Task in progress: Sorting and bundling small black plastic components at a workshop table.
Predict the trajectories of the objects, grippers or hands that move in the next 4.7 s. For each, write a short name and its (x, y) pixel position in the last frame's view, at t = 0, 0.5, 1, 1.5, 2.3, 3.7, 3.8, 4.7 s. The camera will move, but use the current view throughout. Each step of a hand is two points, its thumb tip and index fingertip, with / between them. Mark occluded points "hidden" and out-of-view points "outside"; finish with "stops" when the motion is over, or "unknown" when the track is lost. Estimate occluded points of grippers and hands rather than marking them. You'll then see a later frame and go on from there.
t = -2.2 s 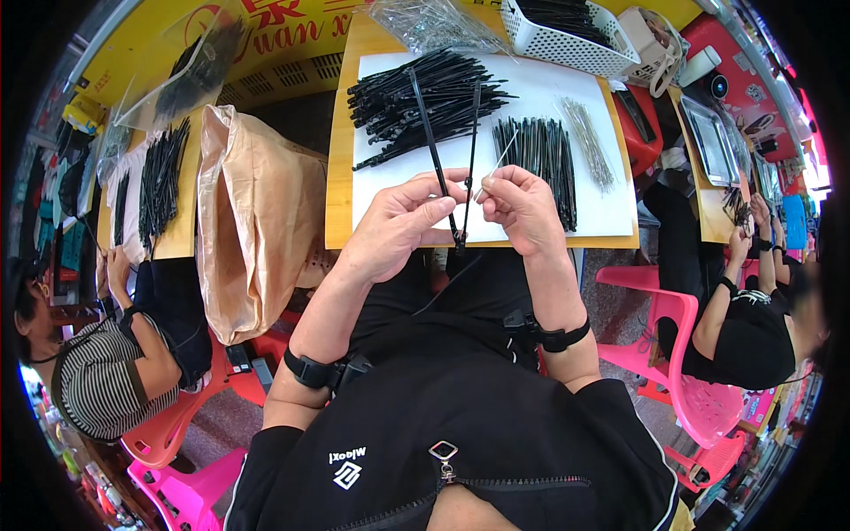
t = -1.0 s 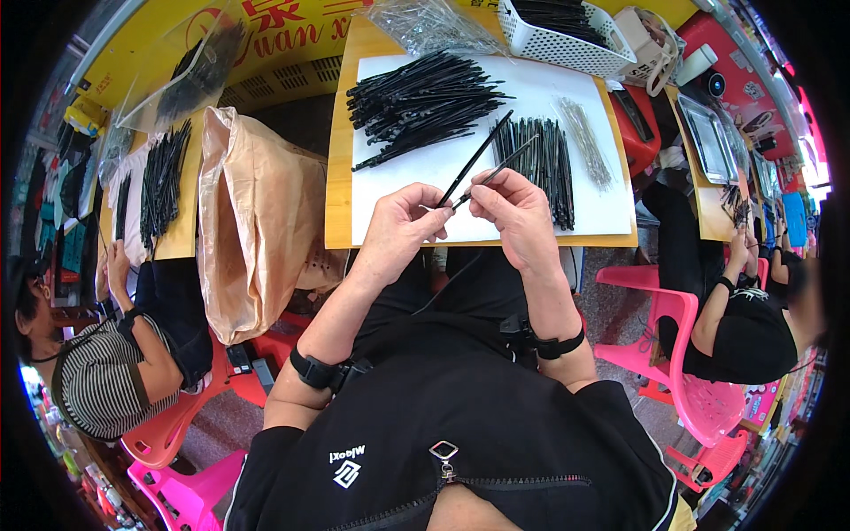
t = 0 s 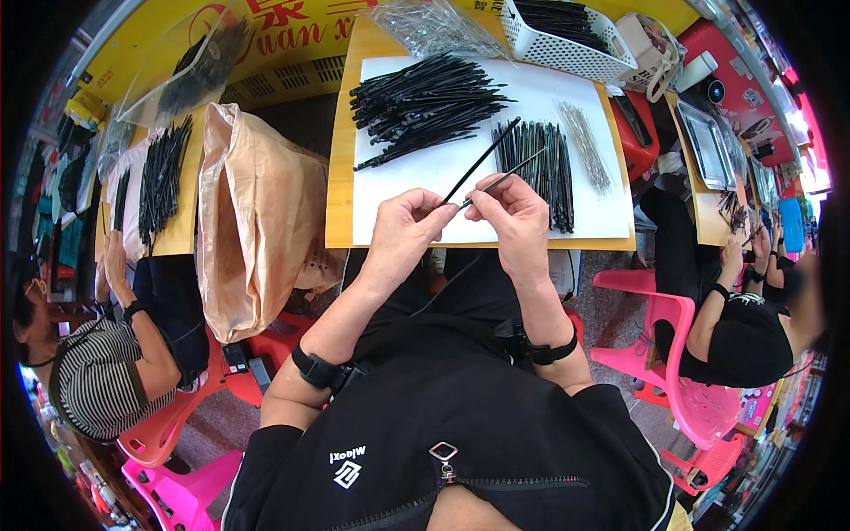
black hinged plastic rib: (462, 191) (447, 184) (488, 167) hidden hidden hidden hidden hidden
bundle of black ribs with wires: (538, 167) (538, 167) (531, 176) (529, 170) (552, 142) (547, 16) (544, 16) (555, 10)
left hand: (451, 205)/(447, 211) (450, 203)/(456, 205) (496, 157)/(478, 166) (539, 147)/(529, 156) (561, 183)/(548, 145) outside/(594, 9) (593, 3)/(603, 15) (385, 101)/(407, 103)
right hand: (476, 194)/(474, 187) (477, 185)/(481, 167) (545, 159)/(561, 179) (508, 172)/(519, 166) (522, 169)/(552, 139) (564, 30)/(547, 6) (566, 32)/(546, 3) (531, 36)/(507, 4)

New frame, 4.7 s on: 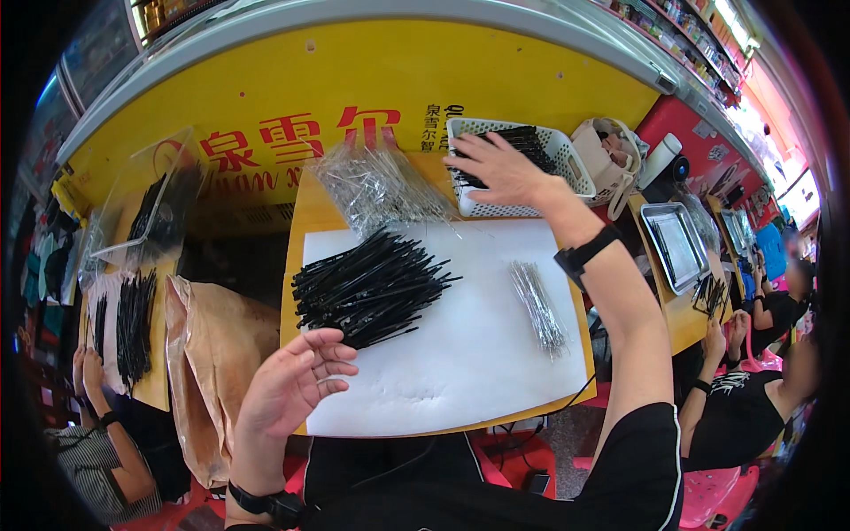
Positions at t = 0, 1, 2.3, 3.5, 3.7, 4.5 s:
bundle of black ribs with wires: (502, 153) (508, 155) (522, 156) (508, 153) (512, 158) (509, 160)
left hand: (307, 348)/(334, 331) (283, 372)/(303, 357) (524, 201)/(560, 180) (541, 192)/(563, 184) (546, 180)/(568, 167) (168, 383)/(162, 380)
right hand: (477, 191)/(449, 157) (462, 201)/(449, 188) (456, 199)/(455, 193) (485, 244)/(479, 234) (508, 252)/(502, 240) (550, 429)/(539, 430)

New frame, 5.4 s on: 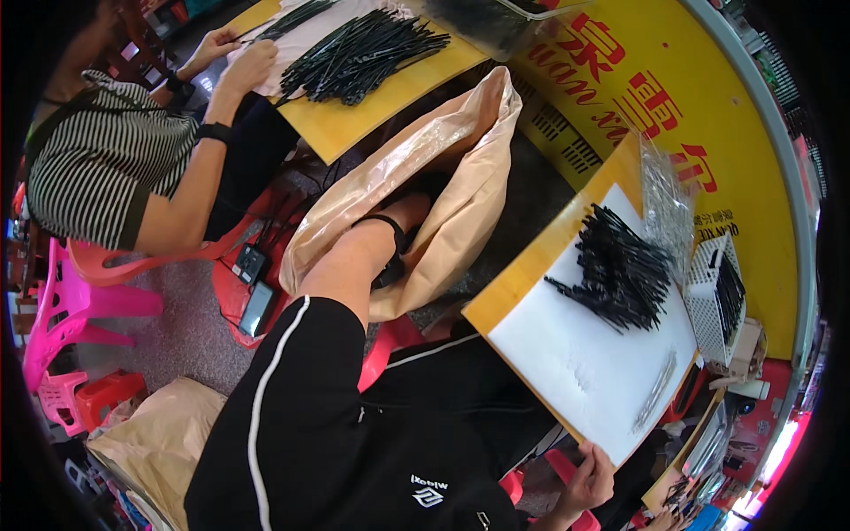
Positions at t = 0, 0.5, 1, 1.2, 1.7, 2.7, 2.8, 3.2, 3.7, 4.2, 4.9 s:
tan woven sack: (418, 206) (414, 219) (407, 229) (405, 239) (400, 243) (421, 223) (423, 222) (425, 216) hidden hidden hidden
left hand: (425, 209)/(421, 195) (415, 224)/(411, 213) (396, 228)/(391, 219) (415, 223)/(411, 214) (439, 224)/(436, 216) (430, 229)/(426, 223) (427, 229)/(423, 223) (424, 233)/(419, 228) unknown
right hand: (589, 449)/(591, 443) (507, 442)/(506, 437) (505, 436)/(504, 431) (499, 439)/(500, 432) (495, 440)/(497, 433) (492, 449)/(495, 436) (492, 449)/(495, 435) (488, 451)/(492, 436) (480, 456)/(488, 434) (482, 451)/(491, 429) (501, 423)/(503, 418)

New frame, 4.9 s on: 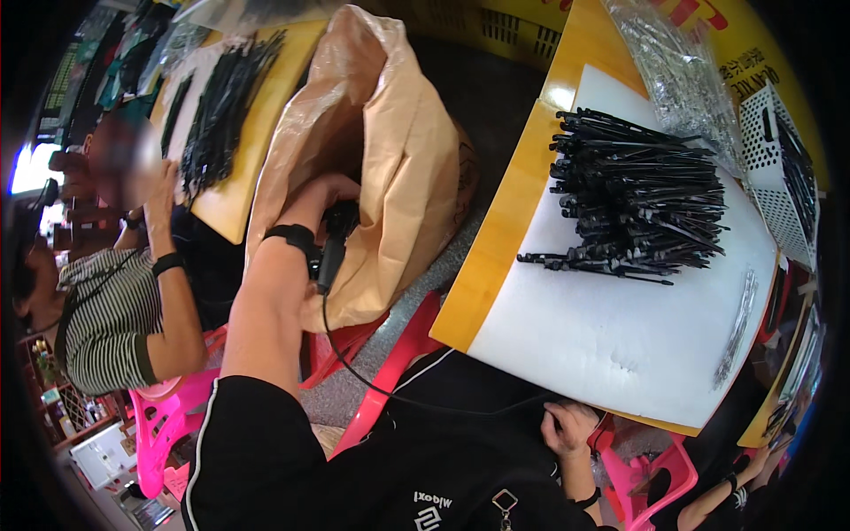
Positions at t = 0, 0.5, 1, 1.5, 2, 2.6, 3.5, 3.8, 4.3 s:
bundle of black plastic ribs: hidden (290, 242) (209, 290) (212, 354) (578, 424) (653, 343) (641, 365) stops
black hinged plastic rib: hidden hidden hidden hidden hidden hidden hidden (623, 392) (616, 441)
right hand: (549, 409)/(547, 405) (530, 403)/(532, 399) (359, 396)/(343, 389) (348, 285)/(350, 265) (593, 394)/(576, 387) (625, 331)/(630, 318) (610, 391)/(610, 382) (592, 411)/(587, 406) (567, 460)/(567, 449)

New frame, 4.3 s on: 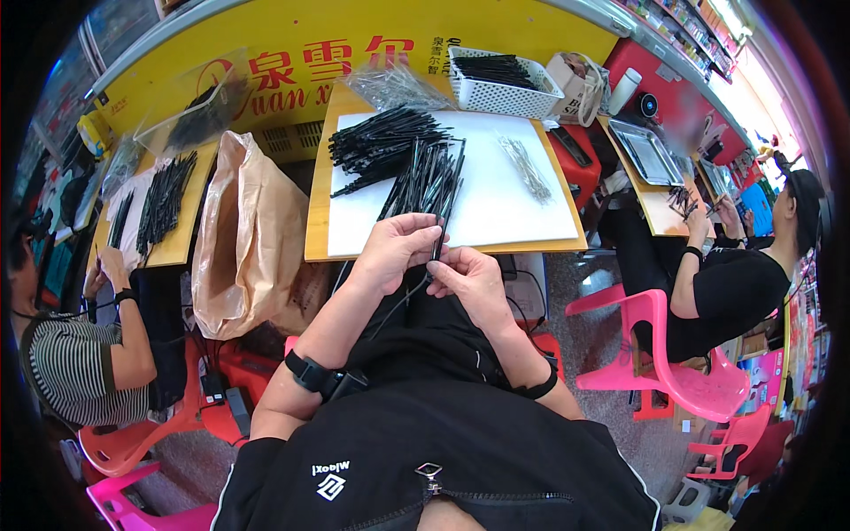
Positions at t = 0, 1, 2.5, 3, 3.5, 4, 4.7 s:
black hinged plastic rib: (444, 223) (434, 249) (423, 244) (427, 241) (420, 220) (419, 221) (419, 214)
left hand: (434, 228)/(437, 222) (425, 261)/(423, 254) (421, 254)/(417, 255) (419, 234)/(433, 236) (406, 216)/(424, 212) stops
right hand: (432, 263)/(431, 265) (444, 261)/(446, 251) (442, 256)/(450, 255) (459, 226)/(456, 223) (433, 272)/(425, 258) (434, 266)/(429, 253) (494, 225)/(491, 222)

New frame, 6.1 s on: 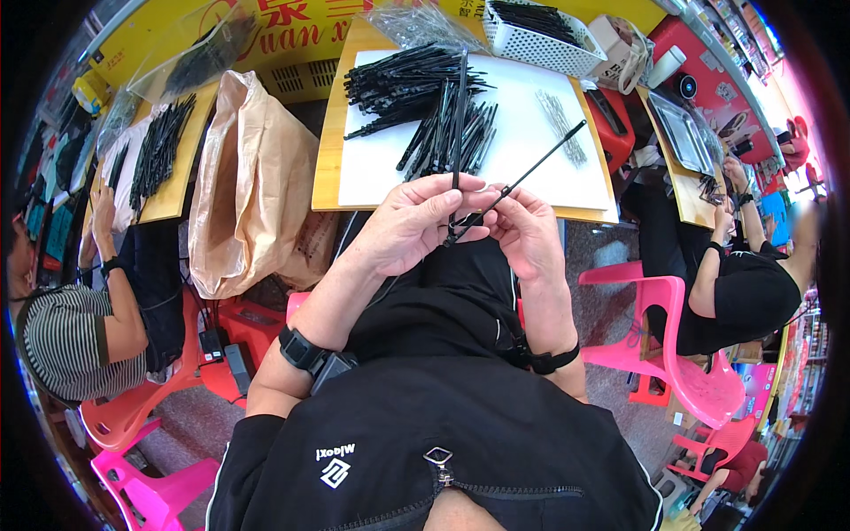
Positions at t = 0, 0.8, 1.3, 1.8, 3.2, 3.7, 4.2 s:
black hinged plastic rib: (473, 192) (480, 204) (463, 211) (464, 201) (478, 201) (480, 200) (497, 195)
thin metal wire: (502, 185) (533, 176) hidden hidden hidden hidden hidden
left hand: (449, 188)/(476, 178) (466, 207)/(479, 198) (455, 212)/(458, 208) (460, 212)/(459, 212) (476, 217)/(467, 223) (478, 206)/(472, 216) (479, 215)/(491, 231)
right hand: (500, 193)/(493, 189) (509, 189)/(506, 176) (499, 207)/(490, 194) (501, 200)/(495, 191) (496, 204)/(492, 195) (500, 198)/(490, 187) (498, 197)/(486, 191)

